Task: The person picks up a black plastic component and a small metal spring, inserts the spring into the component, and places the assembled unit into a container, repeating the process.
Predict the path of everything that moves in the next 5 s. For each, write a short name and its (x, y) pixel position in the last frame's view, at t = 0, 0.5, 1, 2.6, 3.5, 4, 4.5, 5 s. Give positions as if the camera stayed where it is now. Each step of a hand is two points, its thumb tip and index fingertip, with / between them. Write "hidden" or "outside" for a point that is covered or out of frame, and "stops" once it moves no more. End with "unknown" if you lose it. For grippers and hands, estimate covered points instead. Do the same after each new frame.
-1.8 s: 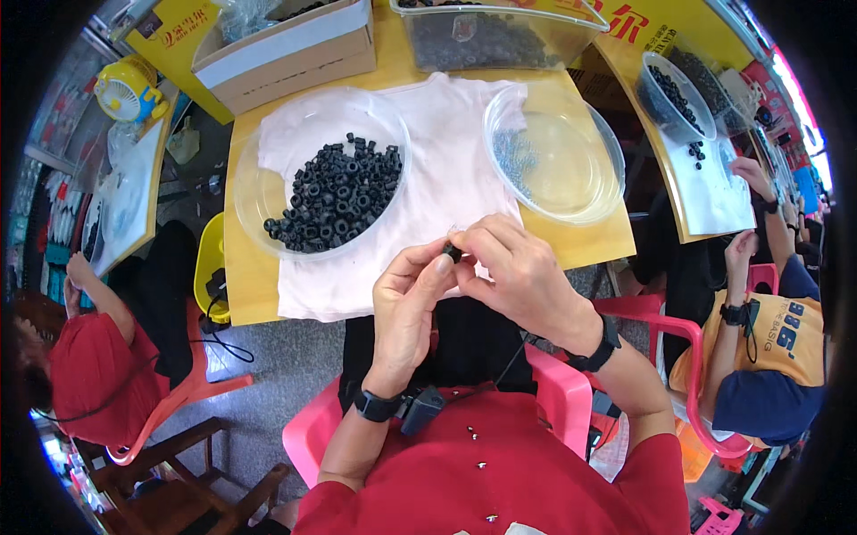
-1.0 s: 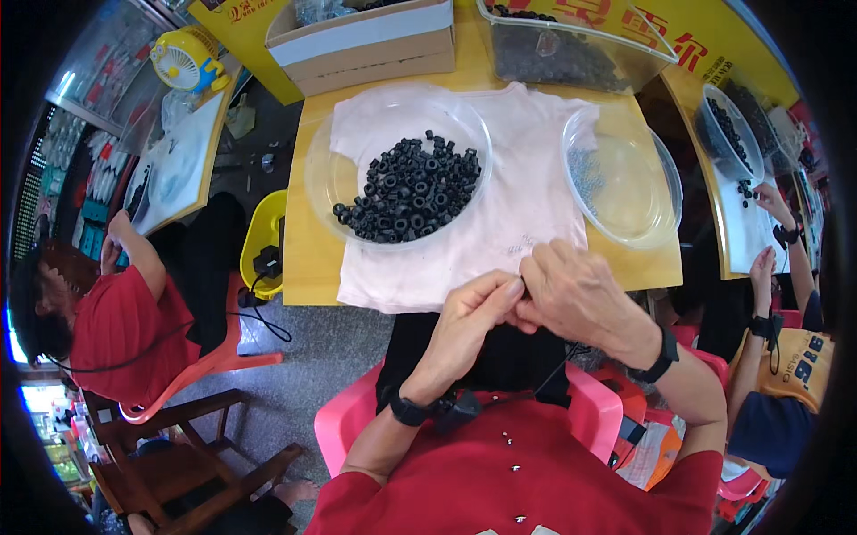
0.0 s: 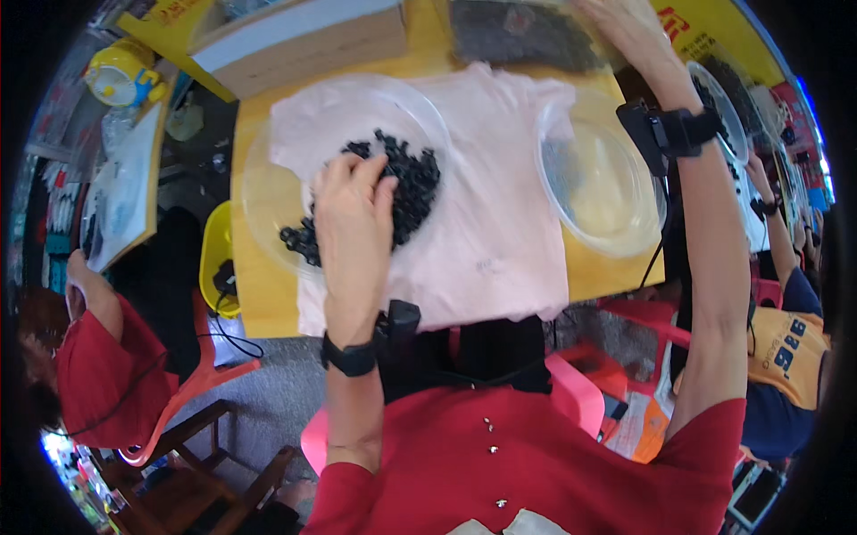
round black plastic housing: hidden (388, 170) (426, 284) (443, 290) (450, 283) (438, 277) (441, 274) (443, 272)
left hand: (387, 182)/(379, 161) (391, 186)/(380, 173) (410, 297)/(412, 264) (436, 301)/(443, 270) (439, 292)/(448, 269) (426, 285)/(435, 260) unknown
right hand: (571, 2)/outside (508, 249)/(517, 243) (524, 239)/(527, 230) (475, 322)/(466, 299) (431, 180)/(426, 172) (516, 241)/(516, 232) (519, 241)/(512, 229) (524, 245)/(520, 235)

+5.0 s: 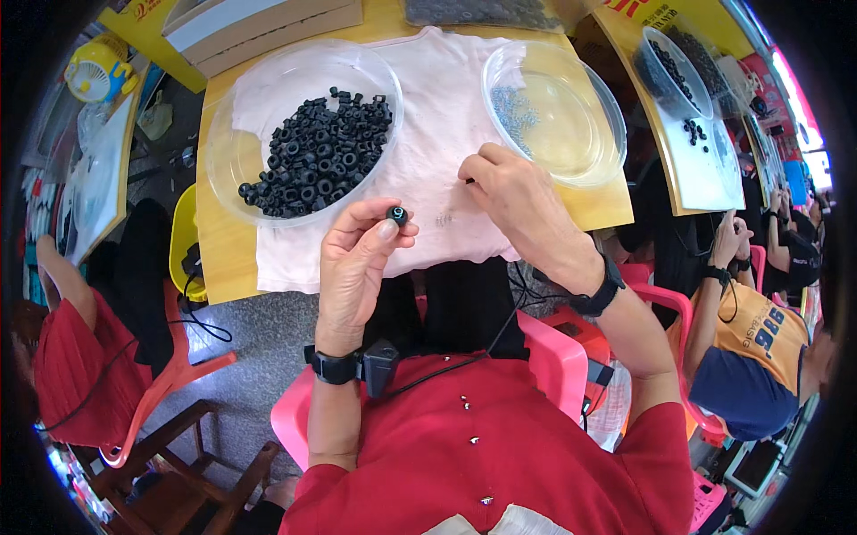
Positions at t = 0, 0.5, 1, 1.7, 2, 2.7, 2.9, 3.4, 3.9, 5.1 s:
round black plastic housing: (396, 215) (422, 219) (426, 222) (427, 217) (425, 223) (421, 215) stops
small metal spring: (398, 213) (423, 216) (429, 218) hidden hidden hidden hidden hidden hidden hidden
small black plastic plunger: (470, 181) (472, 176) (440, 200) (438, 210) (432, 209) (430, 201) (426, 202) (424, 199) (422, 203) hidden
left hand: (384, 224)/(389, 200) (412, 228)/(418, 206) (416, 231)/(420, 209) (424, 229)/(422, 208) (421, 235)/(420, 214) (414, 223)/(417, 205) (409, 227)/(412, 209) unknown
right hand: (481, 189)/(475, 179) (478, 180)/(476, 170) (461, 202)/(463, 189) (450, 219)/(452, 202) (443, 218)/(444, 203) (445, 206)/(443, 196) (440, 206)/(439, 200) (436, 207)/(441, 199) (436, 211)/(447, 205) (427, 238)/(440, 219)

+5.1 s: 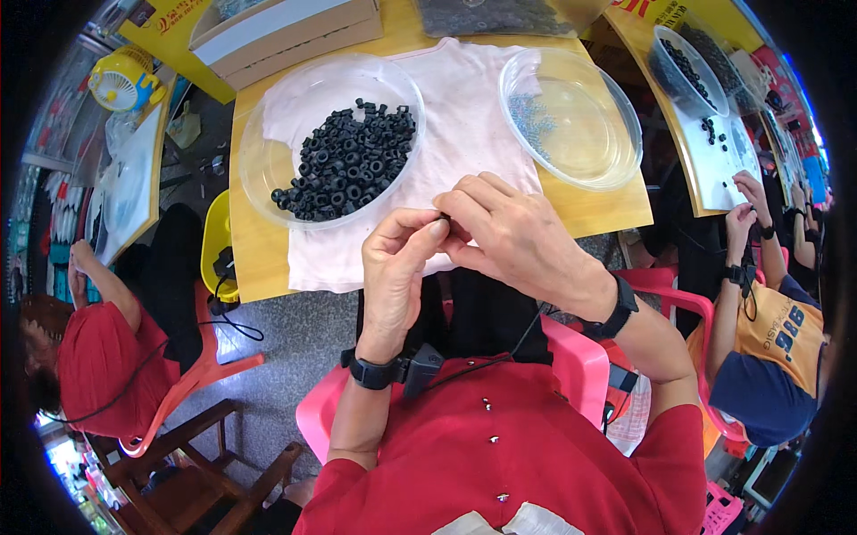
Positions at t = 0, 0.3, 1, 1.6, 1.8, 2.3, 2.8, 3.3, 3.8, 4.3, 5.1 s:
round black plastic housing: (445, 218) (456, 179) (485, 82) hidden hidden hidden hidden hidden hidden hidden hidden
round black plastic housing: hidden hidden hidden hidden hidden (402, 229) (430, 250) (445, 250) (438, 251) (412, 222) (423, 220)
small metal spring: hidden hidden hidden hidden hidden (475, 222) (472, 242) (457, 246) (434, 232) (414, 221) (427, 219)
left hand: (434, 226)/(439, 213) (440, 227)/(451, 224) (402, 189)/(401, 168) (374, 178)/(368, 163) (376, 173)/(367, 159) (397, 241)/(390, 219) (419, 258)/(424, 230) (443, 263)/(434, 238) (431, 260)/(430, 235) (398, 232)/(400, 211) (413, 227)/(422, 206)
right hand: (452, 241)/(463, 223) (457, 239)/(472, 220) (474, 104)/(507, 96) (502, 61)/(500, 54) (491, 198)/(494, 187) (483, 234)/(483, 225) (486, 247)/(482, 232) (474, 249)/(466, 233) (461, 260)/(450, 237) (415, 103)/(410, 96) (456, 162)/(447, 150)

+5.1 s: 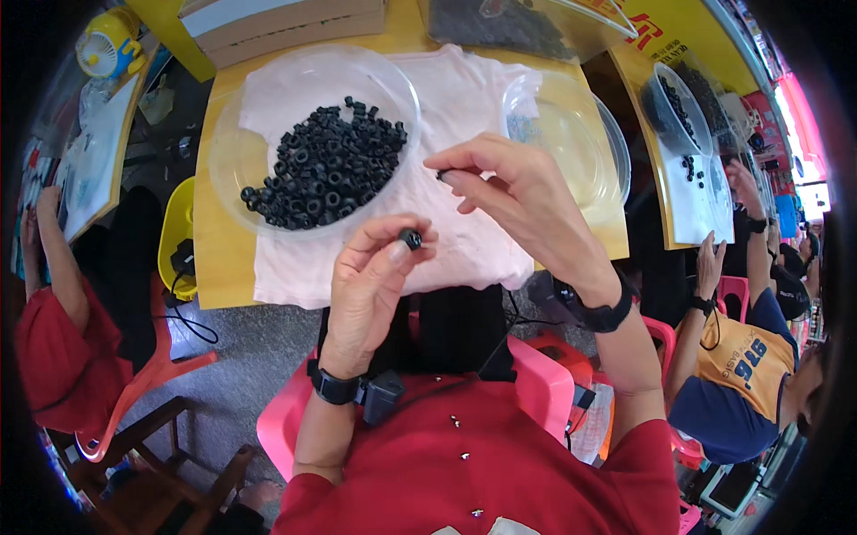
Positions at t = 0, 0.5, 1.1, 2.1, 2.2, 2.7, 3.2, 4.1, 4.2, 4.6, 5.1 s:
round black plastic housing: (410, 238) (455, 238) (455, 234) (451, 235) (449, 235) (446, 231) (448, 231) (449, 235) stops
small metal spring: (414, 238) (459, 236) (462, 233) hidden hidden hidden hidden hidden hidden hidden hidden
small black plastic plunger: (443, 174) (471, 221) (478, 227) (464, 222) (460, 221) (457, 216) (460, 218) (462, 222) (465, 219) (464, 225) (459, 227)
left hand: (398, 246)/(409, 223) (446, 247)/(450, 223) (442, 249)/(447, 221) stops
right hand: (455, 182)/(445, 167) (482, 226)/(484, 208) (495, 235)/(491, 221) (476, 228)/(474, 222) (473, 229)/(473, 221) (471, 225)/(476, 217) (474, 226)/(478, 219) (476, 233)/(479, 225) (480, 229)/(484, 222) (478, 237)/(478, 225) (470, 238)/(478, 231)

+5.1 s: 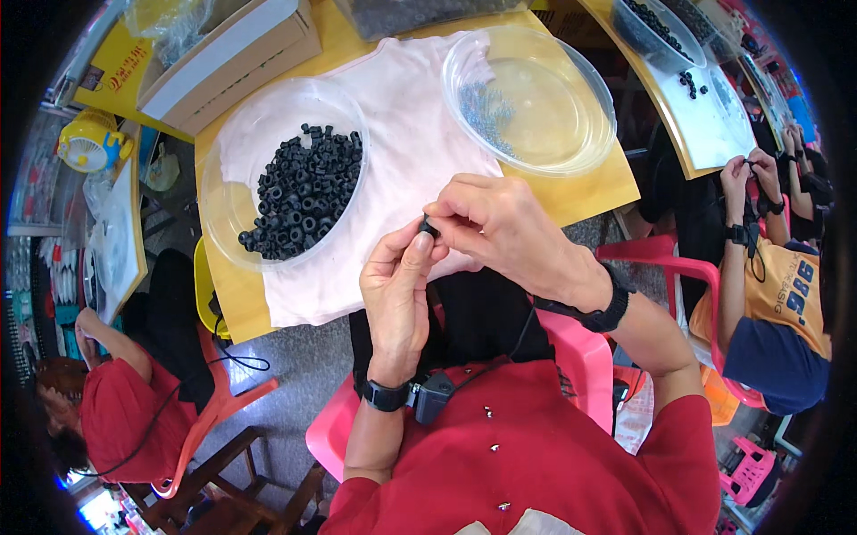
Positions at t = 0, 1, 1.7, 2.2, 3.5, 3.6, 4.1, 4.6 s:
round black plastic housing: (428, 230) (425, 224) (432, 223) hidden (409, 54) outside hidden hidden
left hand: (420, 238)/(418, 217) (412, 238)/(418, 222) (417, 223)/(422, 210) (420, 235)/(423, 226) (334, 222)/(369, 206) (306, 202)/(319, 192) (314, 182)/(302, 174) (309, 178)/(299, 166)
right hand: (439, 226)/(447, 217) (440, 234)/(434, 212) (442, 232)/(436, 211) (434, 247)/(438, 219) (385, 88)/(434, 65) outside (446, 0)/(473, 1) (519, 123)/(510, 111)

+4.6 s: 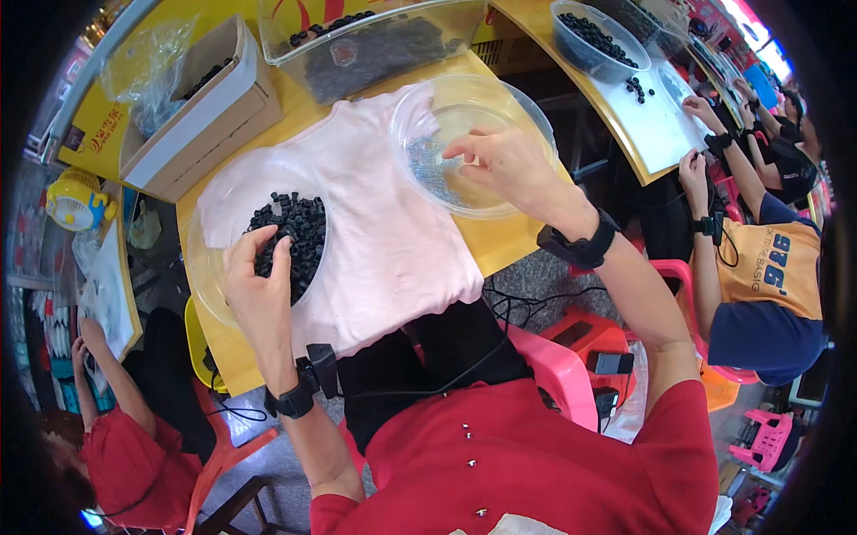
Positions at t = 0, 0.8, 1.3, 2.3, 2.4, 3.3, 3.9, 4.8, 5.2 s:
round black plastic housing: (280, 233) (384, 275) (370, 277) (366, 287) (365, 286) (378, 298) (386, 305) (350, 305) (362, 299)
small metal spring: hidden hidden (474, 179) (376, 279) (377, 279) (388, 290) (394, 297) (351, 303) (365, 298)
left hand: (282, 242)/(271, 231) (388, 284)/(385, 263) (367, 288)/(364, 263) (353, 295)/(362, 273) (350, 293)/(363, 276) (382, 311)/(368, 284) (391, 314)/(377, 290) (344, 320)/(345, 296) (357, 312)/(356, 290)
right hand: (466, 166)/(456, 155) (474, 176)/(475, 163) (480, 180)/(479, 171) (396, 277)/(394, 266) (394, 279)/(392, 268) (404, 293)/(408, 284) (412, 300)/(413, 289) (336, 255)/(324, 238) (299, 185)/(310, 177)

